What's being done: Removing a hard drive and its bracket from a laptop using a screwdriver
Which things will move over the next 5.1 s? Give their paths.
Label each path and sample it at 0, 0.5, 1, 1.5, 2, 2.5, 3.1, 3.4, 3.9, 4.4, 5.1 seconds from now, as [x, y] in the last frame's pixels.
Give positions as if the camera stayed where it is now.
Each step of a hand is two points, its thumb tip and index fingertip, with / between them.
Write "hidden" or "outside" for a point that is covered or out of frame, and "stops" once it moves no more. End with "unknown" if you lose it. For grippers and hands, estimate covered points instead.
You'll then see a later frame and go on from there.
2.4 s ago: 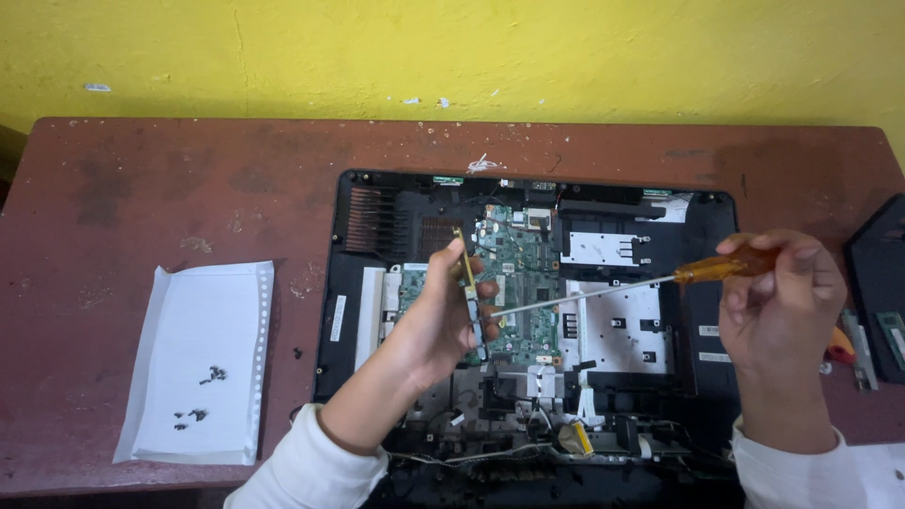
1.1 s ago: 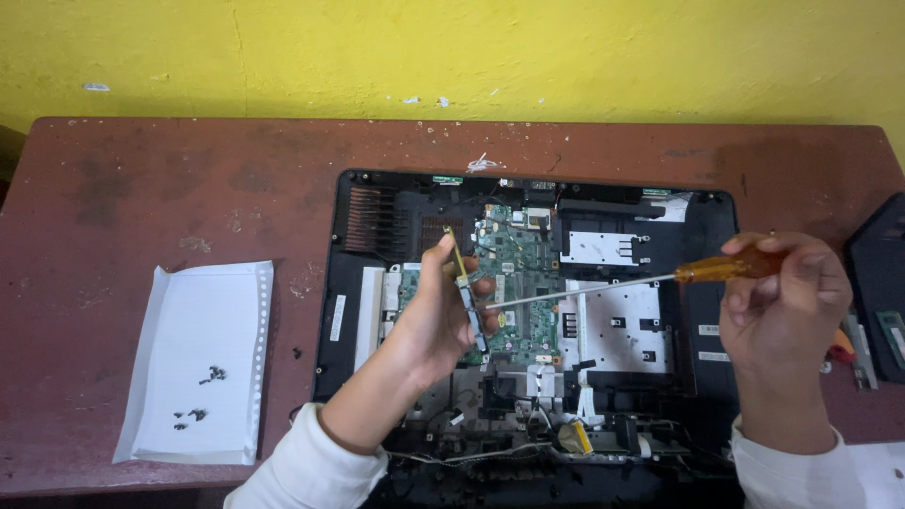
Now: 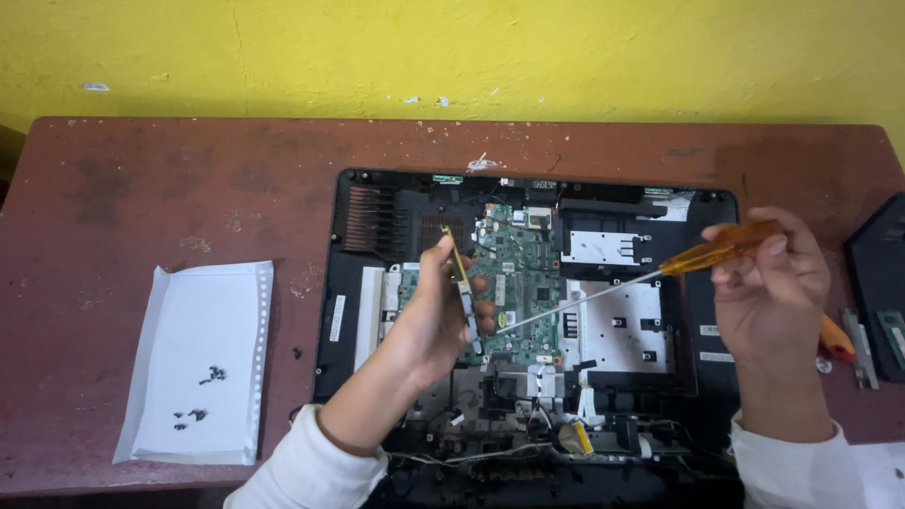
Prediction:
hard drive in metal bracket: [464, 291] [481, 279] [519, 326] [519, 339] [517, 334] [527, 340] [562, 361] [590, 396] [585, 408] [539, 386] [478, 325]
long screwdriver with translucent amber handle: [667, 270] [733, 344] hidden hidden hidden hidden hidden [657, 423] hidden hidden hidden
left hand: [444, 238]/[468, 269] [456, 249]/[485, 280] [491, 322]/[498, 290] [475, 335]/[496, 301] [478, 306]/[504, 296] [499, 301]/[520, 312] [546, 326]/[572, 324] [596, 452]/[594, 320] [598, 495]/[607, 390] [532, 381]/[576, 399] [437, 347]/[503, 277]
right hand: [769, 238]/[754, 217] [768, 260]/[757, 257] [571, 373]/[580, 345] [561, 407]/[573, 386] [569, 408]/[570, 392] [574, 400]/[569, 404] [600, 407]/[600, 415] [624, 412]/[626, 415] [633, 365]/[634, 372] [656, 379]/[656, 368] [562, 307]/[554, 289]

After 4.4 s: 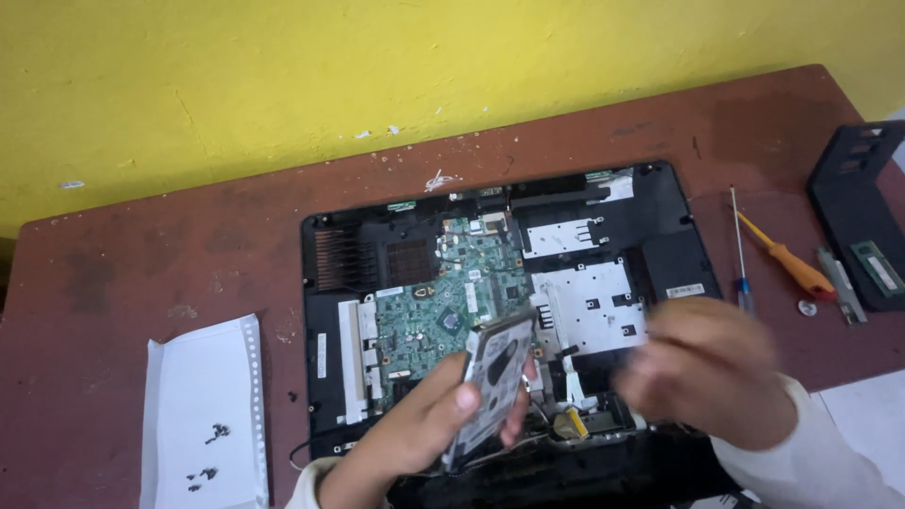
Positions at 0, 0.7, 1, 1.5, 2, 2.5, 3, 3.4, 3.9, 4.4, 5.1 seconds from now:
hard drive in metal bracket: [491, 385] [412, 339] [446, 353] [479, 366] [482, 366] [456, 353] [462, 370] [469, 373] [471, 378] [466, 367] [468, 365]
orange screwdriver with yellow shaft: [786, 256] [786, 256] [786, 256] [786, 256] [825, 239] [757, 377] [593, 379] [590, 367] [590, 349] [550, 334] [563, 320]
left hand: [474, 381]/[535, 389] [370, 367]/[435, 290] [396, 381]/[472, 282] [450, 400]/[519, 342] [478, 401]/[528, 338] [459, 413]/[496, 319] [465, 436]/[496, 320] [473, 436]/[494, 314] [482, 442]/[493, 315] [482, 427]/[478, 307] [486, 426]/[480, 306]
right hand: [613, 355]/[612, 344] [517, 304]/[507, 288] [557, 332]/[541, 331] [699, 226]/[706, 232] [809, 247]/[822, 250] [747, 344]/[770, 291] [696, 358]/[685, 333] [695, 363]/[680, 343] [675, 361]/[683, 355] [669, 346]/[650, 315] [674, 333]/[652, 297]

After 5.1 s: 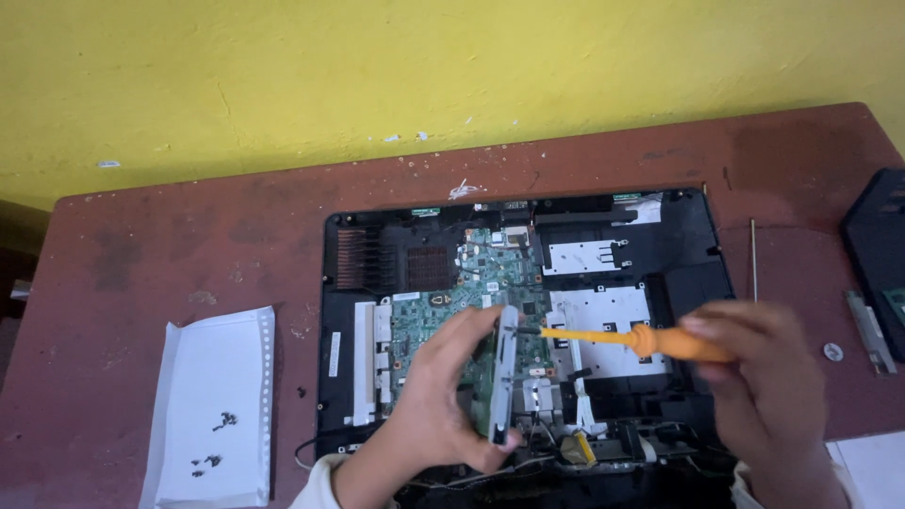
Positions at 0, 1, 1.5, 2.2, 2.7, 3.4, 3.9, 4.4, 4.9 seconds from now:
orange screwdriver with yellow shaft: [651, 341] [651, 338] [651, 336] [641, 338] [645, 337] [649, 336] [650, 334] [649, 340] [639, 361]
left hand: [519, 439]/[517, 317] [524, 438]/[517, 319] [523, 436]/[509, 315] [527, 428]/[494, 331] [526, 427]/[499, 327] [527, 431]/[506, 327] [525, 431]/[506, 327] [519, 452]/[513, 341] [495, 440]/[491, 324]
right hand: [712, 362]/[688, 323] [696, 350]/[692, 302] [681, 351]/[688, 321] [674, 355]/[677, 324] [682, 350]/[681, 322] [685, 347]/[684, 321] [688, 344]/[683, 319] [685, 348]/[674, 320] [671, 377]/[684, 365]

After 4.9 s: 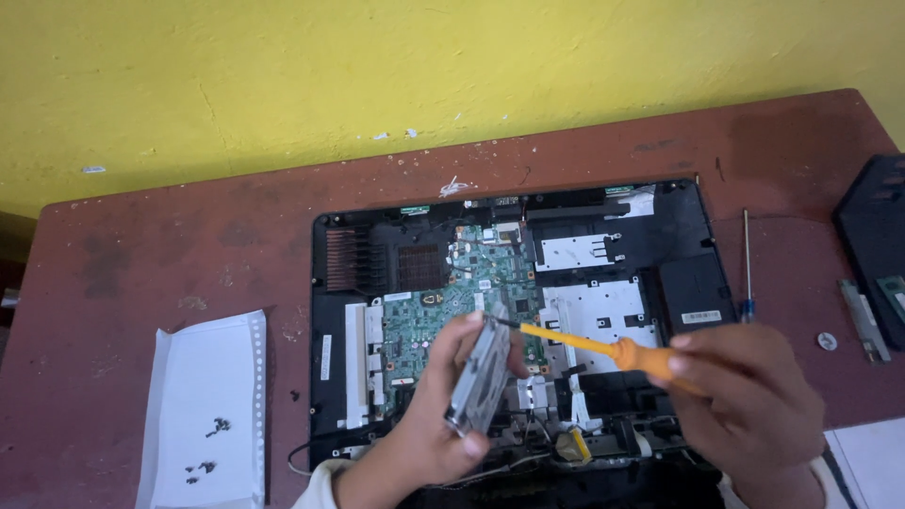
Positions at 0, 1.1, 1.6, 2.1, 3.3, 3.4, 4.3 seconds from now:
hard drive in metal bracket: [481, 375] [482, 387] [493, 382] [502, 399] [504, 407] [505, 406] [501, 391]
orange screwdriver with yellow shaft: [633, 356] [643, 366] [653, 367] [660, 361] [660, 360] [663, 360] [672, 398]
left hand: [485, 442]/[481, 323] [471, 445]/[485, 328] [492, 447]/[492, 334] [509, 469]/[507, 353] [516, 475]/[509, 359] [515, 471]/[511, 357] [505, 458]/[508, 347]
right hand: [665, 372]/[678, 360] [678, 385]/[690, 361] [703, 385]/[683, 352] [709, 377]/[698, 332] [717, 374]/[683, 338] [714, 374]/[688, 334] [703, 438]/[685, 440]

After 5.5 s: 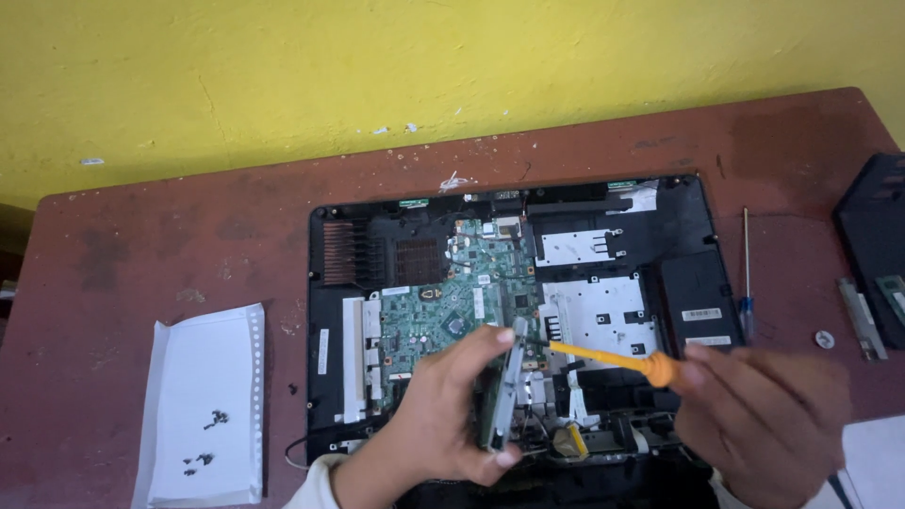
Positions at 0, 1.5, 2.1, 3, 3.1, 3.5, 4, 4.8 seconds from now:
orange screwdriver with yellow shaft: [662, 370] [663, 370] [647, 354] [652, 345] [657, 349] [670, 379] [644, 354] [668, 378]
left hand: [517, 447]/[511, 341] [515, 462]/[508, 347] [504, 452]/[501, 340] [516, 451]/[506, 341] [521, 454]/[510, 343] [517, 455]/[513, 341] [513, 460]/[498, 349] [510, 466]/[505, 351]
right hand: [696, 372]/[693, 360] [699, 365]/[685, 354] [660, 370]/[661, 330] [670, 358]/[655, 325] [674, 362]/[661, 331] [713, 385]/[704, 365] [683, 369]/[646, 323] [720, 385]/[700, 371]

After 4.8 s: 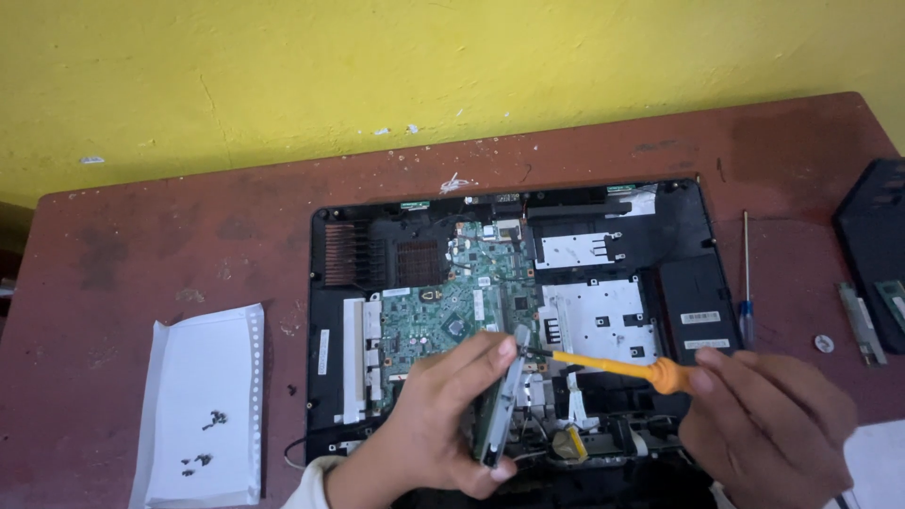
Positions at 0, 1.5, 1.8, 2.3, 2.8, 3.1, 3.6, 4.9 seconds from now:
hard drive in metal bracket: [502, 396] [512, 398] [515, 393] [500, 392] [509, 393] [501, 367] [504, 366] [514, 386]
orange screwdriver with yellow shaft: [669, 376] [674, 369] [686, 395] [644, 345] [671, 367] [655, 356] [625, 323] [653, 368]
left hand: [512, 462]/[509, 348] [525, 464]/[518, 349] [524, 458]/[524, 340] [518, 455]/[505, 344] [522, 460]/[513, 345] [511, 422]/[509, 320] [519, 426]/[511, 316] [525, 446]/[521, 337]
right hand: [720, 384]/[700, 370] [710, 360]/[689, 348] [716, 421]/[709, 418] [687, 362]/[668, 308] [735, 366]/[695, 350] [672, 364]/[686, 358] [649, 331]/[632, 306] [649, 345]/[646, 337]

